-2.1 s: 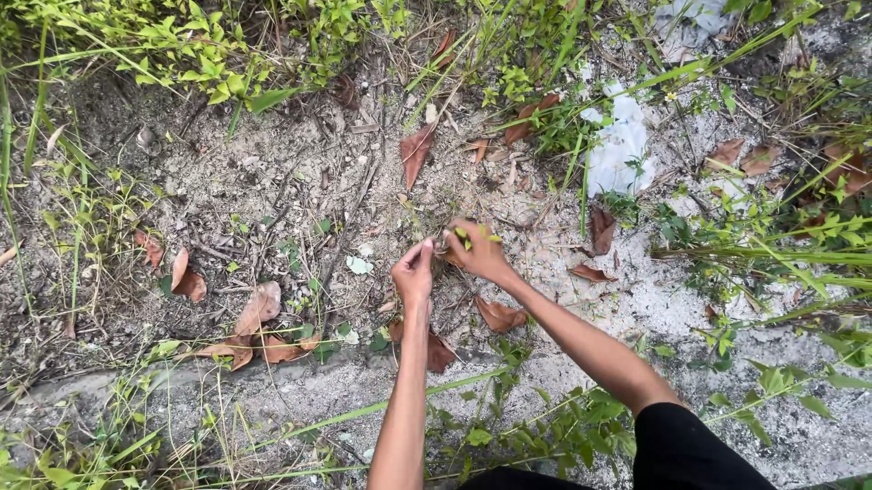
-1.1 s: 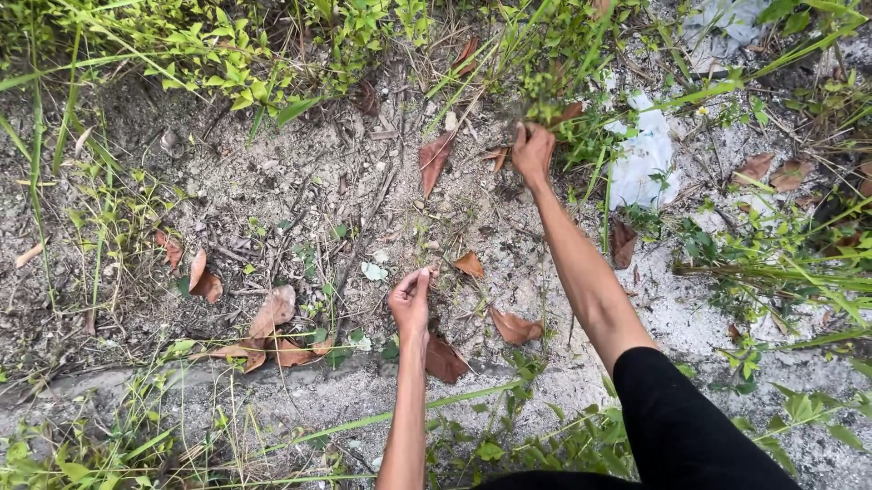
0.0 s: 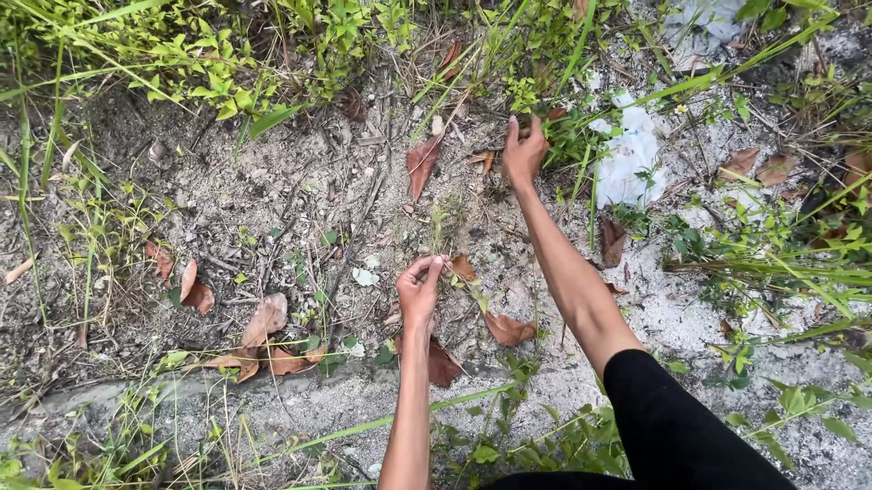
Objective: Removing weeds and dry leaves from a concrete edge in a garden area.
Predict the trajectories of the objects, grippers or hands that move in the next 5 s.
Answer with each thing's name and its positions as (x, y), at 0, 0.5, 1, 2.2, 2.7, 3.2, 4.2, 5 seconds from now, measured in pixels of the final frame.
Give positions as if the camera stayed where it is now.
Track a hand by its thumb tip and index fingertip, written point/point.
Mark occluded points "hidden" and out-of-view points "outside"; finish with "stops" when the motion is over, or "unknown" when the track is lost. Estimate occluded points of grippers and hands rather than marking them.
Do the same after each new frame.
bunch of thin green weeds: (441, 238) (438, 246) (451, 225) (451, 214) (444, 222) (437, 227) (445, 330) outside
left hand: (439, 261)/(440, 255) (435, 270)/(435, 262) (455, 249)/(456, 243) (451, 247)/(450, 241) (442, 253)/(442, 246) (437, 260)/(436, 253) (448, 360)/(447, 354) outside
right hand: (512, 119)/(524, 116) (497, 162)/(486, 178) (465, 184)/(465, 190) (452, 224)/(443, 222) (513, 104)/(510, 115) (508, 102)/(514, 96) (461, 366)/(458, 362) outside

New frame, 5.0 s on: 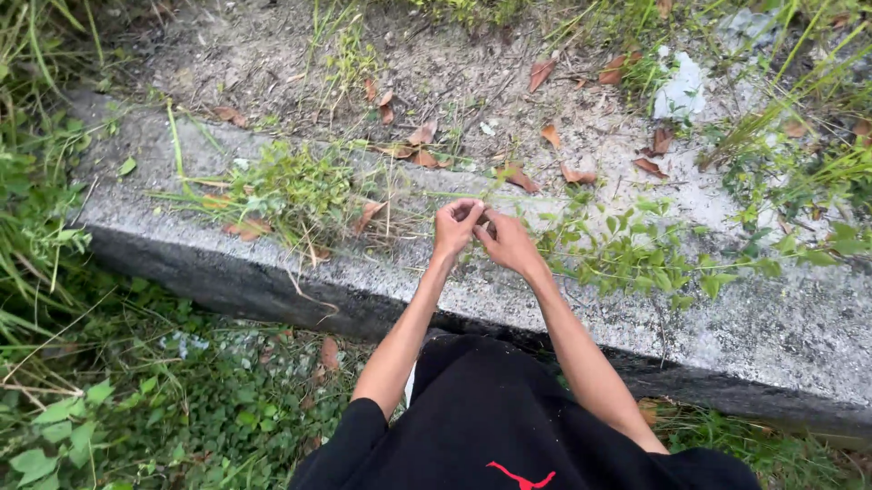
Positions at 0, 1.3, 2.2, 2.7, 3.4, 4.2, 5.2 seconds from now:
bunch of thin green weeds: (484, 197) (344, 212) hidden hidden hidden hidden hidden
left hand: (480, 206)/(483, 204) (372, 229)/(372, 226) (399, 225)/(398, 225) (375, 168)/(375, 168) (402, 64)/(402, 66) (466, 20)/(466, 22) (493, 6)/(500, 18)
right hand: (477, 228)/(482, 224) (423, 246)/(424, 244) (470, 219)/(469, 222) (461, 198)/(460, 202) (464, 102)/(462, 109) (476, 40)/(483, 38) (473, 35)/(488, 38)

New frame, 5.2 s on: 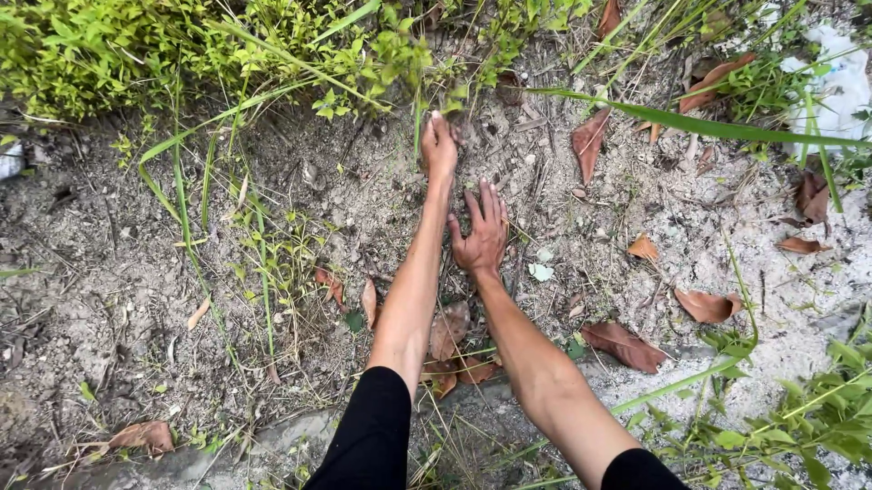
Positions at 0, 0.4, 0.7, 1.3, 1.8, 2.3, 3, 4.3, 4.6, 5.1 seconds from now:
slender yellow-green weed sprig: (426, 93) (441, 93) (417, 129) (347, 183) (361, 200) stops
small leafy weed sprig: hidden hidden hidden hidden (380, 97) (380, 122) (406, 201) (413, 202) (413, 202) hidden
small weed with roots: hidden hidden hidden hidden hidden hidden hidden (392, 109) (398, 105) (414, 203)
left hand: (432, 113)/(451, 121) (451, 114)/(464, 126) (421, 160)/(436, 177) (380, 226)/(369, 226) (379, 116)/(376, 113) (372, 144)/(389, 150) (392, 183)/(392, 186) (392, 130)/(384, 119) (399, 120)/(401, 117) (412, 246)/(417, 247)

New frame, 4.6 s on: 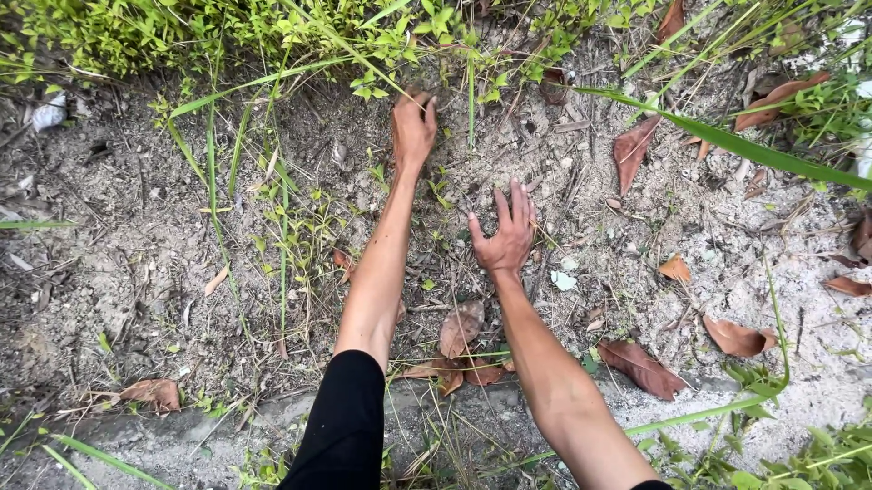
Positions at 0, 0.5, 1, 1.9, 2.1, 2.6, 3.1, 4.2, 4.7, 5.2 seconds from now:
small weed with roots: (431, 84) (438, 189) (450, 217) (450, 217) (450, 217) hidden hidden hidden hidden hidden
wispy weed tuft: hidden hidden (513, 123) (510, 131) (522, 168) (438, 273) hidden hidden hidden hidden
tiny green weed sprig: hidden hidden hidden hidden hidden hidden hidden (354, 85) (357, 92) (369, 153)
left hand: (430, 101)/(432, 98) (431, 233)/(436, 235) (437, 309)/(428, 289) (421, 329)/(419, 316) (429, 330)/(428, 320) (412, 275)/(412, 262) (362, 216)/(351, 198) (354, 215)/(344, 198) (348, 214)/(337, 198) (357, 216)/(347, 200)
right hand: (472, 215)/(497, 187) (471, 216)/(497, 188) (505, 142)/(510, 144) (509, 153)/(500, 163) (517, 201)/(508, 215) (444, 301)/(453, 274) (395, 200)/(400, 199) (378, 184)/(377, 179) (362, 89)/(365, 101) (384, 190)/(388, 205)

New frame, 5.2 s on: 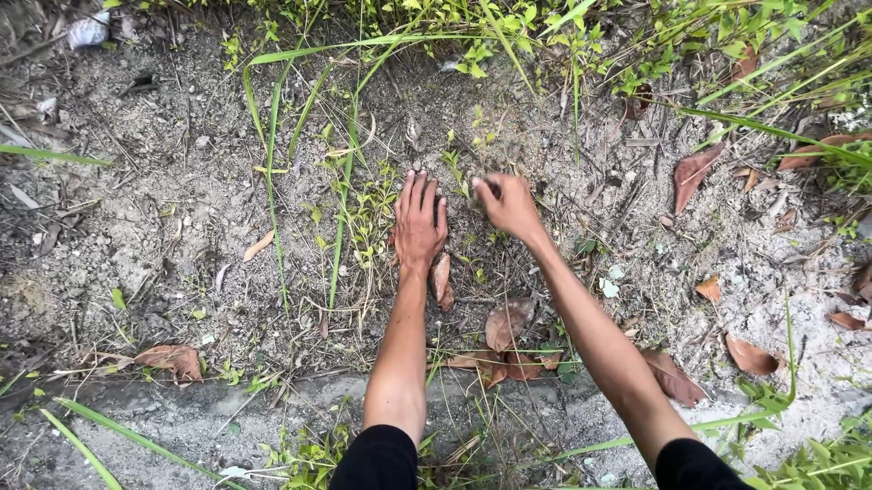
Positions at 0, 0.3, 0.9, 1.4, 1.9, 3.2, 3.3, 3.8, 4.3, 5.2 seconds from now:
small bunch of leafy weed stems: hidden hidden hidden (539, 92) (501, 158) (485, 167) (485, 165) (489, 179) (485, 185) (494, 197)
left hand: (441, 200)/(432, 181) (438, 198)/(436, 181) (469, 205)/(471, 199) (483, 240)/(487, 237) (517, 188)/(508, 164) (505, 208)/(505, 199) (505, 205)/(504, 196) (500, 224)/(501, 217) (492, 243)/(491, 237) (509, 251)/(508, 243)
right hand: (481, 178)/(477, 194) (516, 157)/(517, 156) (527, 102)/(516, 111) (543, 93)/(539, 92) (524, 173)/(513, 165) (515, 202)/(509, 207) (516, 205)/(510, 210) (573, 100)/(590, 92) (575, 127)/(567, 133) (616, 181)/(593, 174)

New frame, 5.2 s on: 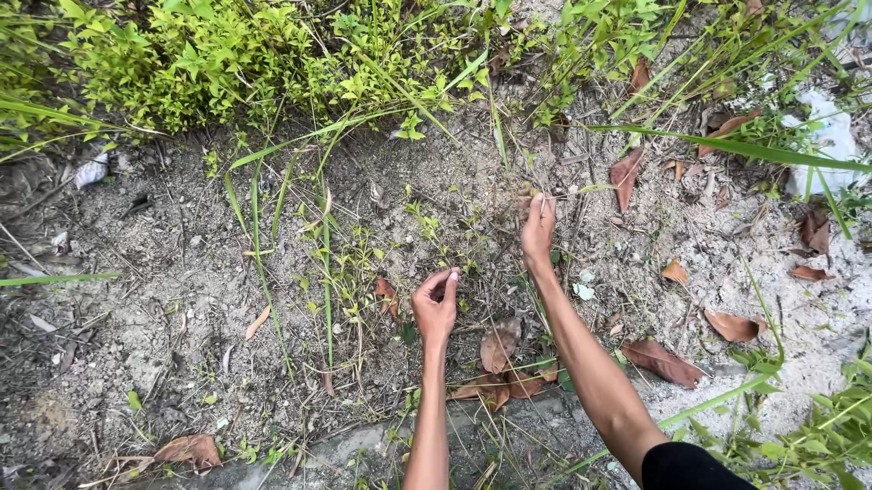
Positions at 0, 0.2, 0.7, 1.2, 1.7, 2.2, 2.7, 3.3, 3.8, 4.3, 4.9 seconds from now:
thin grassy weed clump: hidden hidden hidden (503, 137) (489, 121) (485, 233) (480, 271) hidden hidden hidden hidden
long-stemmed leafy weed: hidden hidden hidden hidden hidden hidden hidden (429, 97) (414, 224) (388, 245) (380, 245)
left hand: (454, 277)/(453, 270) (454, 278)/(452, 271) (456, 280)/(454, 272) (457, 278)/(457, 272) (449, 278)/(450, 271) (452, 278)/(452, 270) (452, 280)/(439, 261) (439, 264)/(438, 255) (433, 266)/(427, 256) (405, 265)/(412, 277) (408, 268)/(402, 265)
right hand: (541, 192)/(520, 190) (544, 155)/(521, 168) (523, 162)/(512, 179) (487, 162)/(490, 185) (487, 135)/(483, 139) (491, 247)/(481, 253) (464, 257)/(483, 236) (462, 108)/(454, 113) (440, 262)/(432, 263) (420, 134)/(411, 121) (417, 125)/(418, 110)

